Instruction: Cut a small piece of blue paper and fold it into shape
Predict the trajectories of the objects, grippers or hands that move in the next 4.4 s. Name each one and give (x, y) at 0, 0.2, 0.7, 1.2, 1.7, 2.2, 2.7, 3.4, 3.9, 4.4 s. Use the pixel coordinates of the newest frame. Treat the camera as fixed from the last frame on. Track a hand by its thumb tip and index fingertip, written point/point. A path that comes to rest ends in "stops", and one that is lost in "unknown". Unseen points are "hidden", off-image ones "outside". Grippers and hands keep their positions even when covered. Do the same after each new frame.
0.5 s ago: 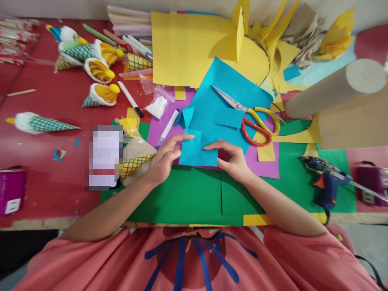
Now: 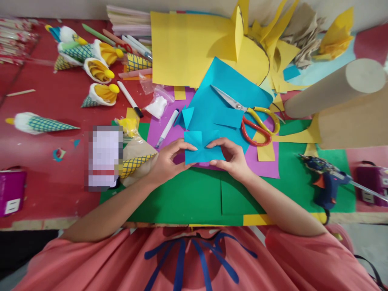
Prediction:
small blue paper piece: (202, 147) (202, 146) (200, 150) (200, 158) (200, 159) (200, 159) (200, 156) (202, 165) (202, 159) (203, 160)
left hand: (195, 161)/(195, 150) (193, 156)/(192, 153) (193, 153)/(194, 141) (194, 156)/(198, 149) (195, 155)/(199, 149) (195, 155)/(200, 150) (191, 152)/(197, 145) (195, 157)/(199, 148) (194, 156)/(195, 140) (194, 155)/(196, 143)
right hand: (208, 163)/(208, 149) (207, 160)/(208, 149) (207, 152)/(214, 148) (204, 155)/(202, 152) (204, 155)/(202, 157) (204, 155)/(202, 157) (205, 153)/(204, 155) (204, 161)/(206, 164) (206, 155)/(208, 159) (206, 156)/(209, 161)

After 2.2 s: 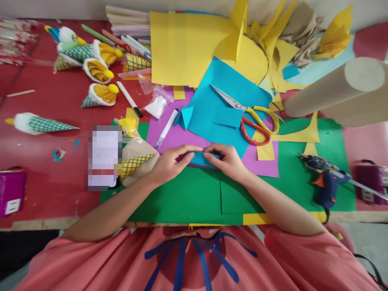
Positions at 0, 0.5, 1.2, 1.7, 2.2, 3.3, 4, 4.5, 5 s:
left hand: (194, 154)/(200, 149) (190, 151)/(196, 145) (194, 156)/(199, 148) (194, 155)/(194, 140) (194, 154)/(195, 142) (193, 154)/(189, 130) (192, 153)/(189, 131) (189, 150)/(189, 134) (186, 147)/(190, 139)
right hand: (203, 154)/(202, 157) (204, 152)/(203, 154) (204, 161)/(205, 164) (206, 155)/(207, 159) (205, 155)/(208, 160) (206, 153)/(209, 159) (204, 156)/(208, 161) (203, 158)/(208, 162) (203, 160)/(208, 164)

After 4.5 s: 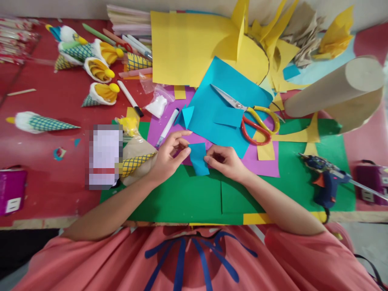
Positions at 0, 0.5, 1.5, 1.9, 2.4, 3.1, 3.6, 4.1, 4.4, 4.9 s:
small blue paper piece: (199, 159) (198, 161) (201, 153) (202, 151) (202, 150) (202, 147) (205, 145) (199, 148) (203, 142) (204, 147)
left hand: (190, 150)/(190, 133) (187, 147)/(190, 139) (196, 152)/(188, 160) (197, 153)/(186, 163) (198, 153)/(186, 163) (197, 152)/(188, 161) (197, 153)/(190, 160) (194, 149)/(186, 157) (200, 155)/(190, 164) (199, 156)/(189, 165)
right hand: (204, 158)/(208, 162) (204, 160)/(208, 164) (206, 152)/(209, 158) (207, 151)/(210, 157) (206, 150)/(210, 158) (208, 147)/(211, 151) (210, 145)/(212, 150) (204, 152)/(208, 157) (207, 148)/(210, 154) (207, 149)/(211, 157)

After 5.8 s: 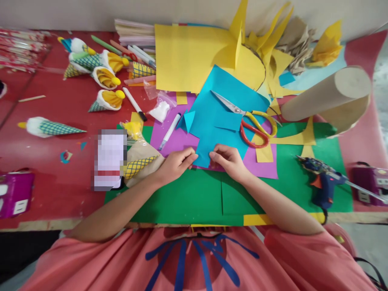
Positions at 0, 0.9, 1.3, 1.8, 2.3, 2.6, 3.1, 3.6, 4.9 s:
small blue paper piece: (204, 152) (207, 162) (202, 153) (207, 152) (210, 155) (210, 154) (212, 156) (208, 160) (205, 154)
left hand: (198, 155)/(189, 164) (198, 170)/(205, 147) (196, 151)/(196, 143) (199, 160)/(198, 156) (200, 162)/(200, 165) (198, 163)/(204, 157) (199, 166)/(211, 152) (198, 161)/(204, 151) (194, 157)/(199, 151)
right hand: (209, 153)/(213, 161) (207, 161)/(214, 170) (211, 153)/(217, 163) (205, 157)/(215, 163) (206, 157)/(217, 166) (206, 156)/(219, 165) (208, 157)/(218, 163) (208, 156)/(206, 161) (208, 158)/(205, 148)

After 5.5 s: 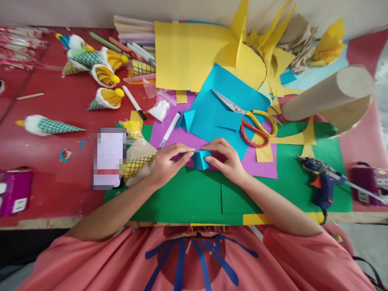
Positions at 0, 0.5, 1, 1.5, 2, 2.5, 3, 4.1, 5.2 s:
small blue paper piece: (201, 159) (199, 165) (201, 162) (204, 163) (203, 160) (199, 160) (196, 162) (200, 166) (203, 168)
left hand: (192, 154)/(194, 151) (194, 157)/(192, 153) (190, 152)/(195, 148) (194, 160)/(199, 155) (197, 161)/(199, 154) (199, 161)/(199, 152) (197, 155)/(194, 146) (202, 162)/(201, 155) (204, 167)/(189, 172)
right hand: (205, 159)/(201, 150) (203, 169)/(197, 157) (206, 162)/(203, 156) (208, 157)/(208, 157) (208, 154)/(209, 154) (206, 156)/(206, 156) (204, 163)/(205, 164) (204, 156)/(203, 158) (203, 157)/(206, 162)

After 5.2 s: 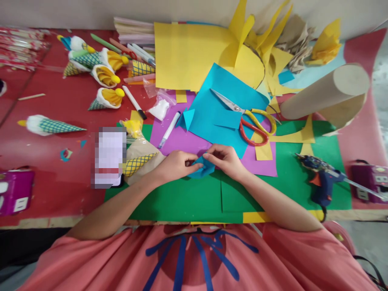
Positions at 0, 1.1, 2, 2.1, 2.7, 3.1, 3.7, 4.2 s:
small blue paper piece: (202, 167) (197, 158) (197, 164) (197, 164) (200, 159) (201, 157) (205, 156) (205, 156)
left hand: (204, 166)/(189, 170) (196, 152)/(188, 163) (196, 155)/(192, 164) (196, 155)/(192, 164) (192, 154)/(196, 152) (195, 154)/(196, 152) (197, 155)/(197, 156) (195, 155)/(196, 157)

